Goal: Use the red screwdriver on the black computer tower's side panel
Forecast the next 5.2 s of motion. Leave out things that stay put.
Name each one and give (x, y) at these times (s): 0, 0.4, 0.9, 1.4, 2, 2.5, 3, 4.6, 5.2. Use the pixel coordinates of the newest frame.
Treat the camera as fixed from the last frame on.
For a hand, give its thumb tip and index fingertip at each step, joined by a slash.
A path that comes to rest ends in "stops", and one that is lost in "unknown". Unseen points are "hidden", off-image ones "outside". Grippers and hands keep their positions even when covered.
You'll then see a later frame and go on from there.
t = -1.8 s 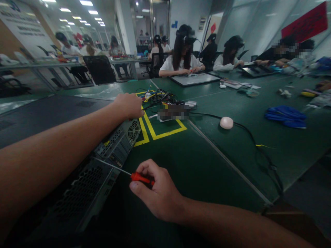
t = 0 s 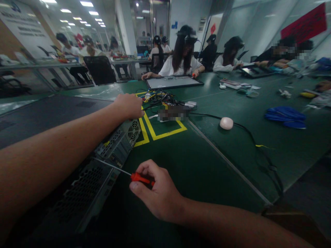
right hand: (125, 189)/(136, 178) (124, 188)/(136, 178) (121, 193)/(133, 177) (120, 192)/(135, 179) (118, 190)/(134, 178) (120, 185)/(132, 178) (129, 176)/(129, 181) (120, 187)/(136, 177) (124, 180)/(131, 175)

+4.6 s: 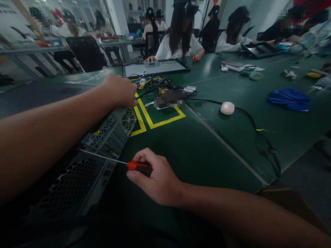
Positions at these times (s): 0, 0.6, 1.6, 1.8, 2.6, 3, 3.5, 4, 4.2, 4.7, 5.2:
red and black screwdriver: (131, 165) (131, 160) (131, 163) (131, 163) (134, 159) stops
right hand: (116, 177)/(133, 167) (121, 170)/(128, 164) (119, 174)/(129, 165) (123, 176)/(132, 162) (128, 166)/(132, 163) (127, 171)/(134, 160) (129, 168)/(136, 163) (128, 169)/(136, 163) (127, 168)/(135, 164) (126, 171)/(133, 163) (128, 170)/(138, 163)

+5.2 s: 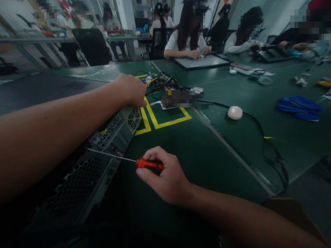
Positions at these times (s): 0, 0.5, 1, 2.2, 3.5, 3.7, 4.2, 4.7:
right hand: (134, 172)/(143, 165) (133, 172)/(143, 165) (134, 171)/(142, 166) (132, 174)/(141, 166) (129, 178)/(140, 165) (132, 174)/(141, 166) stops

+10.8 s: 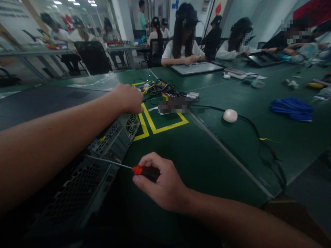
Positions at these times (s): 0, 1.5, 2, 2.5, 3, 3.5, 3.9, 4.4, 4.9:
right hand: (129, 181)/(138, 172) (129, 177)/(136, 172) (128, 182)/(136, 172) (129, 180)/(137, 172) (129, 180)/(137, 172) (129, 179)/(136, 172) (130, 174)/(133, 173) (128, 182)/(138, 172) (127, 183)/(137, 172)

